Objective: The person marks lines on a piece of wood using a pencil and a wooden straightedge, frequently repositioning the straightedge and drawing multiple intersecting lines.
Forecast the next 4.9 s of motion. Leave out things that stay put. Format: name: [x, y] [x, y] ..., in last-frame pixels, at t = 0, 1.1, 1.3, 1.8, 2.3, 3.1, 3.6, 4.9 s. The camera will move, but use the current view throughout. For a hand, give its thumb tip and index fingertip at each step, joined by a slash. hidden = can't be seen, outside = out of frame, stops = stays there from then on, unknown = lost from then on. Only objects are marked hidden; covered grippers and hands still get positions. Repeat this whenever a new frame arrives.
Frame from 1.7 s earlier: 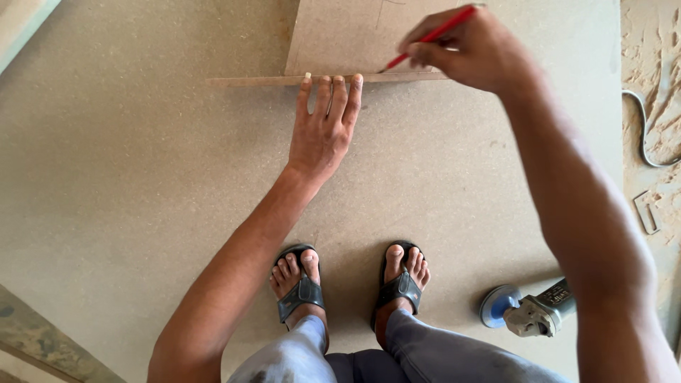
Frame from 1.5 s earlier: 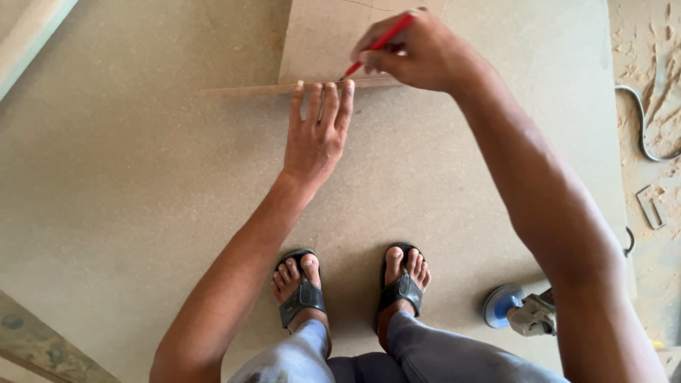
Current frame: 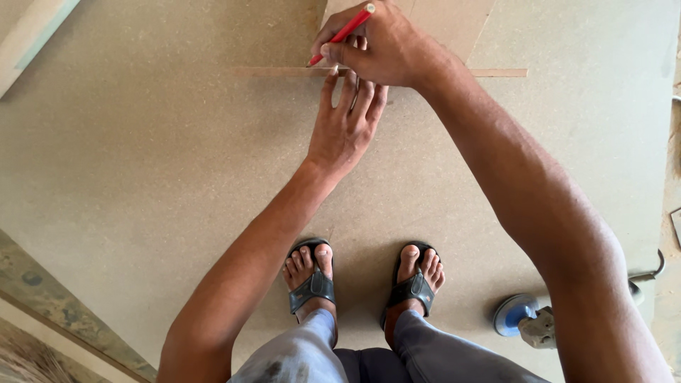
red pencil: [340, 36] [408, 32] [424, 31] [306, 31] [342, 37] [408, 35] [454, 34] [430, 56]
left hand: [368, 115]/[384, 77] [362, 105]/[382, 73] [362, 104]/[384, 72] [367, 110]/[385, 75] [366, 111]/[383, 75] [361, 104]/[382, 73] stops

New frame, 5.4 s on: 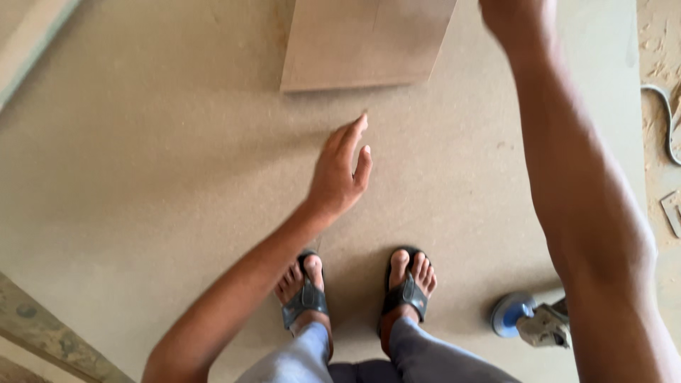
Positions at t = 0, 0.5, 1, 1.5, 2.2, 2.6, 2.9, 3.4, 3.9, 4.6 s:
red pencil: [466, 20] outside [464, 100] [436, 103] [445, 109] stops
thin wooden straightedge: [357, 71] [361, 61] [364, 50] [369, 111] stops
tapered MDF board: [368, 30] [379, 8] [361, 50] stops
left hand: [366, 147]/[361, 112] [328, 106]/[318, 90] [263, 91]/[262, 71] [307, 119]/[304, 103] [307, 116]/[305, 105] stops

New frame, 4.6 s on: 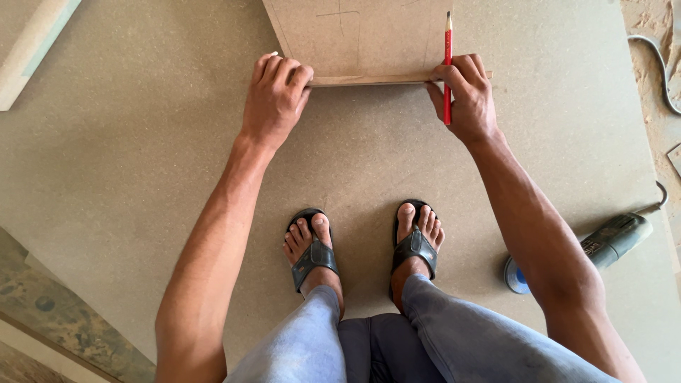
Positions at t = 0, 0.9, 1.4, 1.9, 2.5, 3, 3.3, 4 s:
red pencil: [448, 69] [448, 70] [450, 72] [451, 75] [450, 74] [449, 76] [450, 74] [356, 63]
left hand: [310, 88]/[309, 73] [310, 87]/[310, 73] [311, 89]/[312, 71] [312, 89]/[313, 73] [324, 97]/[330, 77] [327, 112]/[343, 85] [329, 116]/[341, 85] [327, 130]/[339, 89]
right hand: [427, 84]/[435, 76] [428, 82]/[435, 76] [428, 85]/[438, 74] [429, 88]/[439, 77] [429, 88]/[438, 78] [428, 89]/[437, 79] [428, 89]/[438, 78] [349, 66]/[347, 56]

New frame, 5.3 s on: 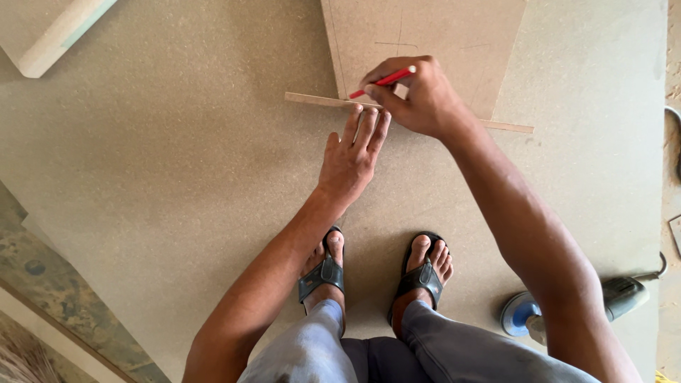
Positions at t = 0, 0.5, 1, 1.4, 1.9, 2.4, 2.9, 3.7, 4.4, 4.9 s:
red pencil: [381, 83] [387, 89] [418, 88] [372, 86] [433, 85] [364, 82] [405, 86] [330, 69] [379, 83] [435, 83]
left hand: [365, 148]/[384, 114] [366, 146]/[384, 112] [361, 145]/[385, 113] [363, 146]/[380, 113] [358, 142]/[381, 110] [359, 146]/[378, 112] [356, 143]/[379, 109] [360, 145]/[376, 112] [355, 142]/[376, 106] [352, 139]/[376, 108]
right hand: [374, 85]/[372, 84] [379, 90]/[377, 86] [406, 97]/[407, 94] [360, 90]/[359, 86] [420, 93]/[425, 89] [356, 91]/[355, 87] [397, 94]/[395, 90] [330, 83]/[336, 83] [370, 89]/[368, 82] [431, 87]/[422, 81]

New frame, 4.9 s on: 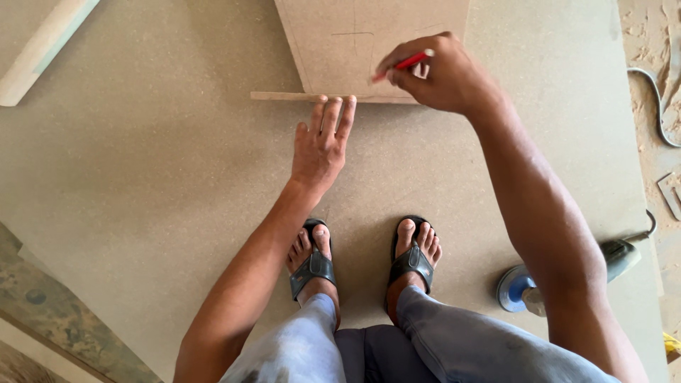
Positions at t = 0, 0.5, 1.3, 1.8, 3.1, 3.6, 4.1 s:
red pencil: [401, 67] [468, 90] [462, 88] [461, 89] [497, 69] [481, 65] [462, 71]
left hand: [331, 133]/[350, 99] [332, 126]/[350, 98] [338, 132]/[350, 99] [407, 138]/[429, 103] [413, 137]/[434, 100] stops
right hand: [398, 71]/[388, 67] [442, 109]/[454, 100] [440, 105]/[451, 99] [439, 105]/[449, 98] [501, 69]/[497, 58] [476, 63]/[473, 68] [460, 73]/[458, 73]

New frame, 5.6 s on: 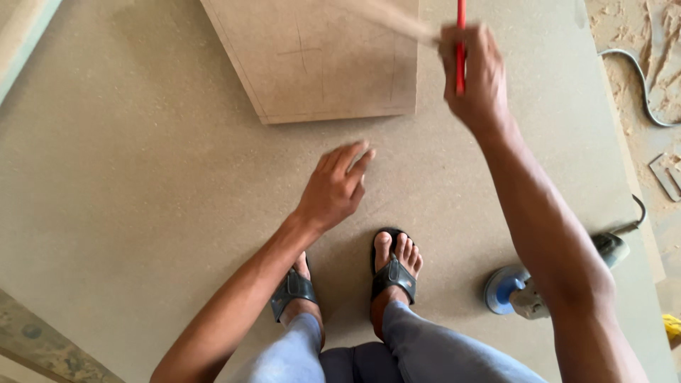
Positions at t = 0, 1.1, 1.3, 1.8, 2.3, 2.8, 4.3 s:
red pencil: [461, 40] [412, 89] [414, 75] [401, 92] [386, 76] stops
thin wooden straightedge: [378, 13] [391, 27] [392, 22] [304, 89] [305, 94] [311, 98] [310, 99]
tapered MDF board: [322, 47] [323, 50] [318, 54] [301, 55] stops
left hand: [359, 175]/[371, 150] [267, 97]/[257, 67] [274, 114]/[256, 85] [245, 109]/[227, 84] [277, 108]/[267, 93] stops
right hand: [444, 43]/[449, 35] [399, 87]/[404, 83] [402, 70]/[404, 69] [390, 114]/[392, 104] [376, 104]/[379, 85] [378, 97]/[381, 89] [373, 98]/[378, 88]

